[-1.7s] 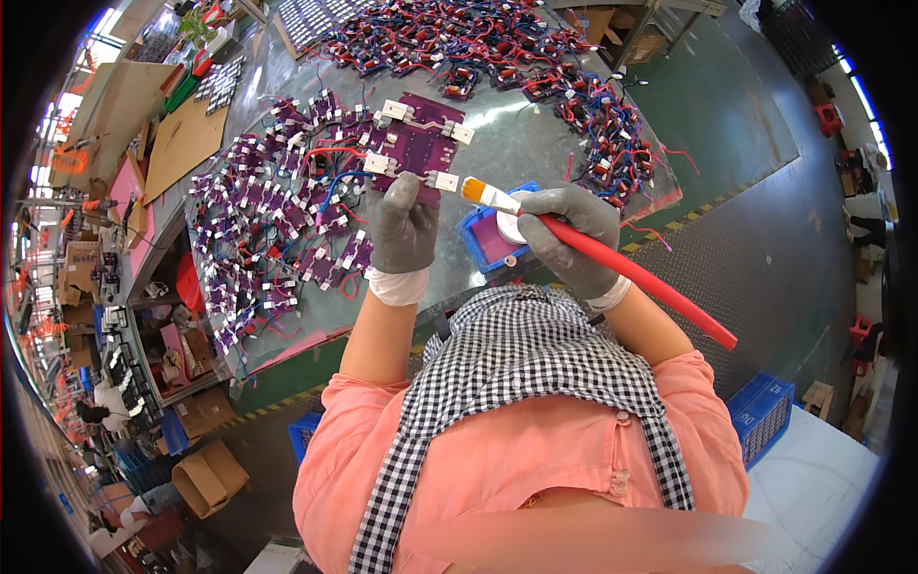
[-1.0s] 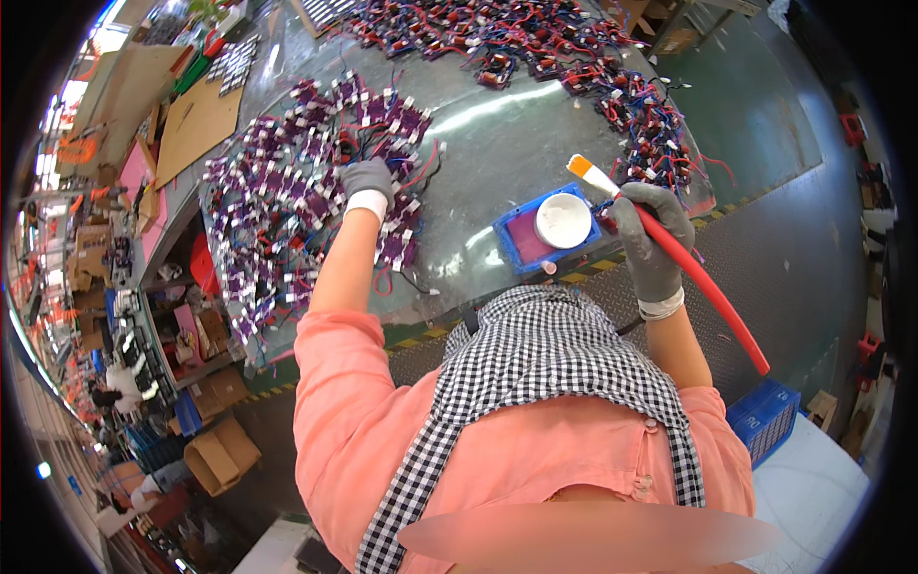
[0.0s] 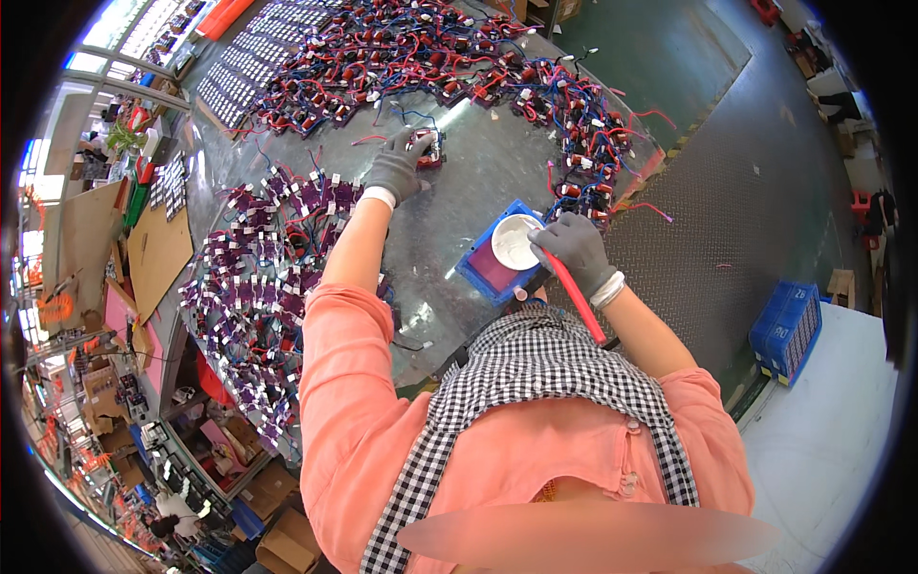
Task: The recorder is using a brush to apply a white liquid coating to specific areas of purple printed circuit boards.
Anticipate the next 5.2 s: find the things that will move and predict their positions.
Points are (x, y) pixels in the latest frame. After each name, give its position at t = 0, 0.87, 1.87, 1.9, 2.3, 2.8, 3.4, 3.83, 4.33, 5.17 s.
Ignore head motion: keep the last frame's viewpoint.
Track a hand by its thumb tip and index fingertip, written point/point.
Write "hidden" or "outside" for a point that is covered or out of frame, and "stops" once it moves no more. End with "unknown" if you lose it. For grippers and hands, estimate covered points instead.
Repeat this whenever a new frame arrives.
red-handled brush: (568, 284) (643, 195) (652, 197) (641, 200) (577, 249) (621, 262) (596, 298) (589, 282) (580, 194) (504, 163)
purple wired circuit board: (425, 148) (451, 211) (403, 215) (392, 211) (370, 206) (401, 183) (397, 180) (384, 178) (249, 213) (186, 166)
left hand: (423, 178)/(425, 136) (410, 183)/(441, 185) (335, 202)/(379, 181) (325, 208)/(366, 181) (318, 245)/(341, 196) (403, 230)/(353, 174) (394, 240)/(353, 176) (386, 221)/(360, 175) (231, 258)/(246, 211) (191, 181)/(184, 174)
right hand: (540, 247)/(539, 236) (564, 188)/(560, 174) (577, 195)/(575, 186) (568, 201)/(566, 193) (538, 232)/(535, 221) (542, 227)/(551, 214) (524, 278)/(528, 263) (511, 254)/(510, 246) (494, 155)/(499, 146) (453, 138)/(453, 132)

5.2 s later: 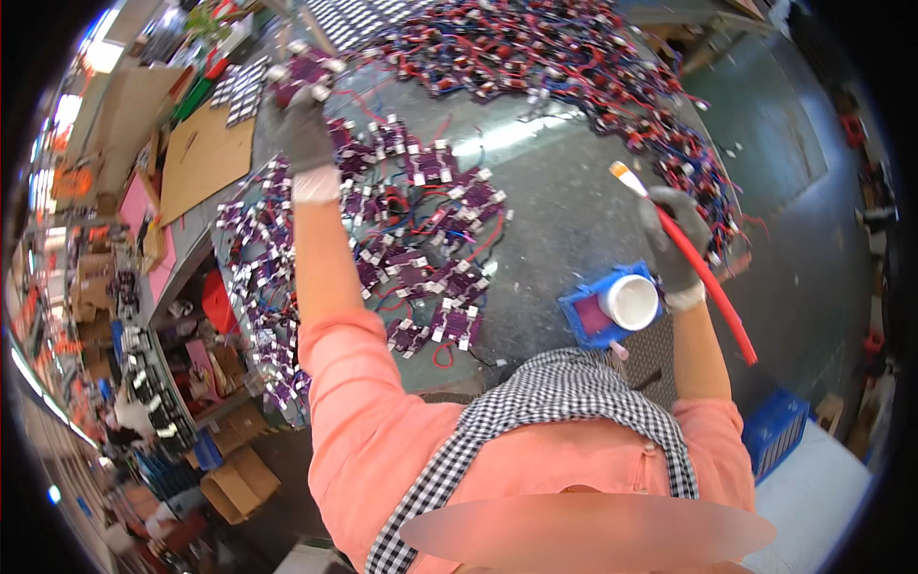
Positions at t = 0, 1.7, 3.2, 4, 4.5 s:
red-handled brush: (688, 253) (727, 340) (798, 363) (668, 336) (739, 366)
purple wired circuit board: hidden (485, 49) (652, 351) (530, 252) (612, 288)
left hand: (304, 93)/(296, 82) (461, 40)/(465, 38) (670, 300)/(663, 302) (534, 272)/(527, 247) (603, 311)/(584, 300)
right hand: (652, 203)/(654, 197) (703, 301)/(705, 293) (756, 356)/(759, 349) (650, 305)/(650, 298) (704, 330)/(712, 322)

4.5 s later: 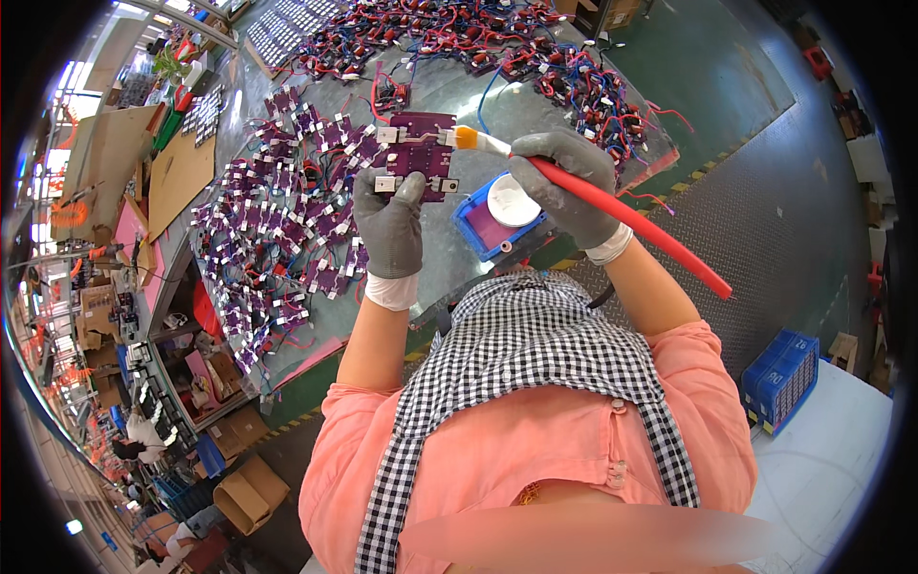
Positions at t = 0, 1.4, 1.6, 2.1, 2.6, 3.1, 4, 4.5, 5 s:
red-handled brush: (600, 201) (607, 195) (583, 185) (648, 175) (746, 284) (749, 295) (616, 237) (610, 188) (641, 154)
purple wired circuit board: (419, 156) (237, 334) (317, 329) hidden hidden hidden hidden hidden hidden
purple wired circuit board: hidden hidden hidden hidden (601, 179) (604, 163) (320, 38) (417, 203) (450, 216)
left hand: (415, 178)/(394, 171) (248, 331)/(245, 343) (320, 325)/(319, 335) (321, 310)/(298, 343) (604, 209)/(609, 194) (595, 197)/(617, 178) (287, 45)/(307, 29) (377, 176)/(404, 168) (410, 172)/(438, 179)
right hand: (522, 165)/(522, 151) (543, 175)/(543, 164) (521, 171)/(520, 159) (586, 135)/(588, 122) (722, 226)/(730, 221) (733, 240)/(740, 236) (572, 210)/(572, 197) (552, 179)/(548, 166) (556, 164)/(555, 145)

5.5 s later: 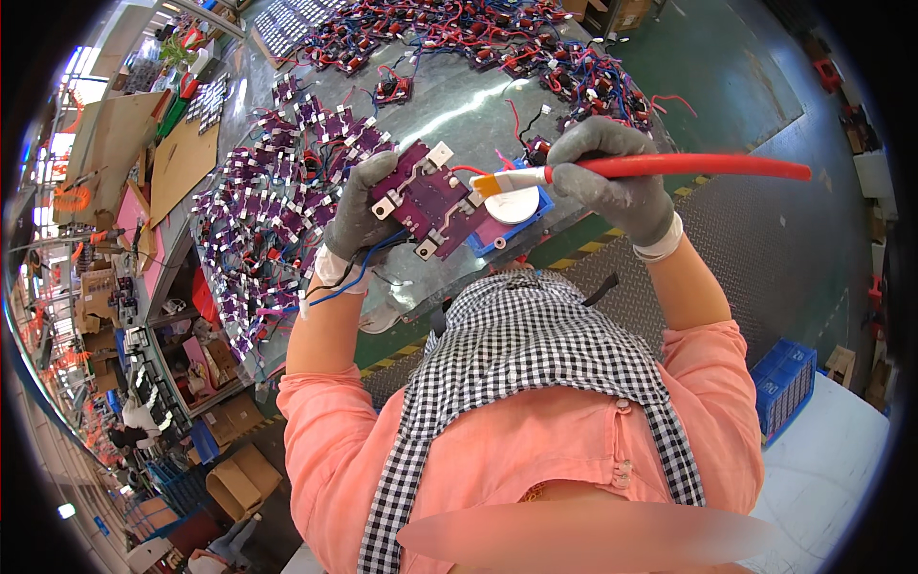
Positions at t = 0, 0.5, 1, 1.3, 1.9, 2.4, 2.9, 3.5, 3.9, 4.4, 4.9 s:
red-handled brush: (641, 165) (632, 177) (570, 215) (586, 206) (577, 205) (558, 229) (582, 182) (641, 180) (688, 244) (597, 256) (627, 191)
purple wired circuit board: (427, 199) (424, 200) (354, 156) (358, 164) (361, 155) (350, 152) (330, 154) (390, 184) (402, 190) stops
purple wired circuit board: (536, 151) (536, 151) (536, 151) (536, 151) (536, 151) (536, 151) (536, 151) (536, 151) (539, 157) (478, 123) (430, 143)
left hand: (382, 160)/(421, 156) (369, 158)/(410, 150) (347, 182)/(339, 162) (360, 189)/(344, 183) (369, 181)/(345, 180) (366, 176)/(340, 178) (356, 174)/(328, 176) (398, 169)/(410, 163) (523, 157)/(549, 162) (485, 128)/(476, 111) (404, 97)/(425, 116)
right hand: (558, 176)/(559, 167) (546, 183)/(545, 172) (535, 192)/(532, 183) (534, 187)/(532, 174) (492, 174)/(493, 158) (475, 198)/(475, 186) (503, 144)/(503, 129) (600, 134)/(603, 124) (660, 187)/(667, 181) (562, 215)/(560, 204) (563, 170)/(563, 162)

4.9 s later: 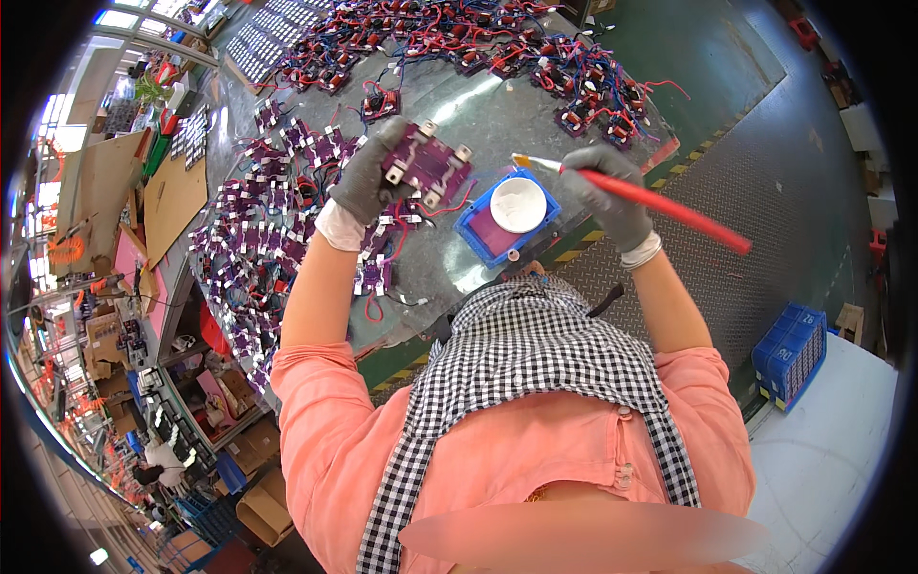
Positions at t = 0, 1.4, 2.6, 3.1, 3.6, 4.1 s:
red-handled brush: (633, 194) (649, 167) (609, 222) (582, 250) (628, 237) (671, 261)
purple wired circuit board: (427, 165) (419, 207) (405, 156) (393, 147) (427, 109) (400, 175)
left hand: (393, 118)/(417, 134) (378, 180)/(383, 152) (399, 176)/(380, 165) (387, 166)/(366, 152) (421, 111)/(421, 100) (410, 98)/(400, 87)
right hand: (567, 178)/(565, 169) (563, 166)/(560, 158) (527, 173)/(531, 157) (503, 206)/(506, 195) (570, 193)/(579, 184) (637, 210)/(642, 205)

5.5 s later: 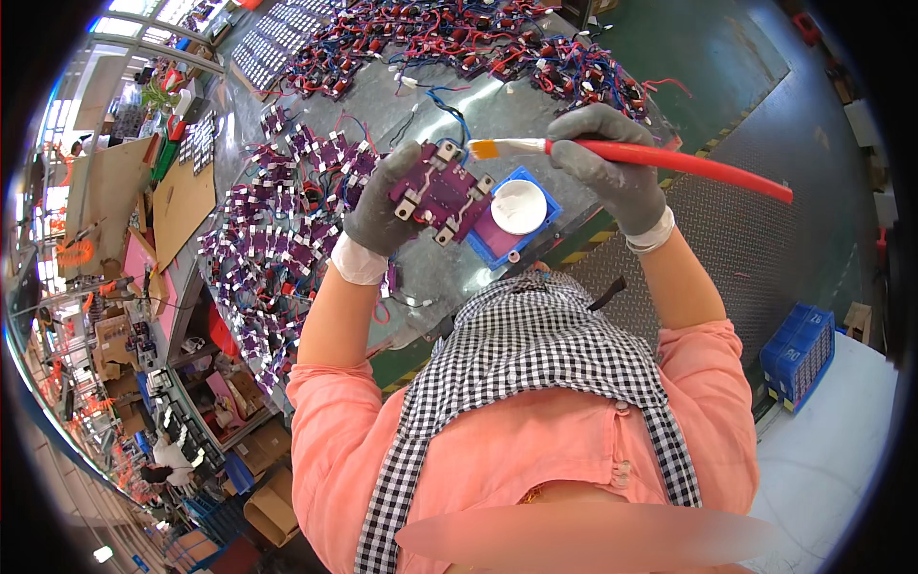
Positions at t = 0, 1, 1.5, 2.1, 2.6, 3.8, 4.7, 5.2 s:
red-handled brush: (634, 155) (649, 157) (579, 225) (605, 234) (575, 240) (609, 190) (652, 258) (638, 245)
purple wired circuit board: (440, 192) (431, 206) (392, 187) (406, 163) (396, 144) hidden hidden hidden
left hand: (446, 221)/(427, 151) (377, 159)/(425, 157) (375, 196)/(376, 180) (404, 184)/(367, 158) (391, 165)/(352, 148) (441, 78)/(440, 71) (446, 83)/(430, 89) (466, 141)/(476, 111)
right hand: (558, 151)/(556, 138) (569, 160)/(564, 150) (532, 207)/(526, 195) (524, 193)/(530, 176) (503, 203)/(503, 190) (563, 153)/(566, 145) (613, 207)/(617, 199) (593, 215)/(590, 201)

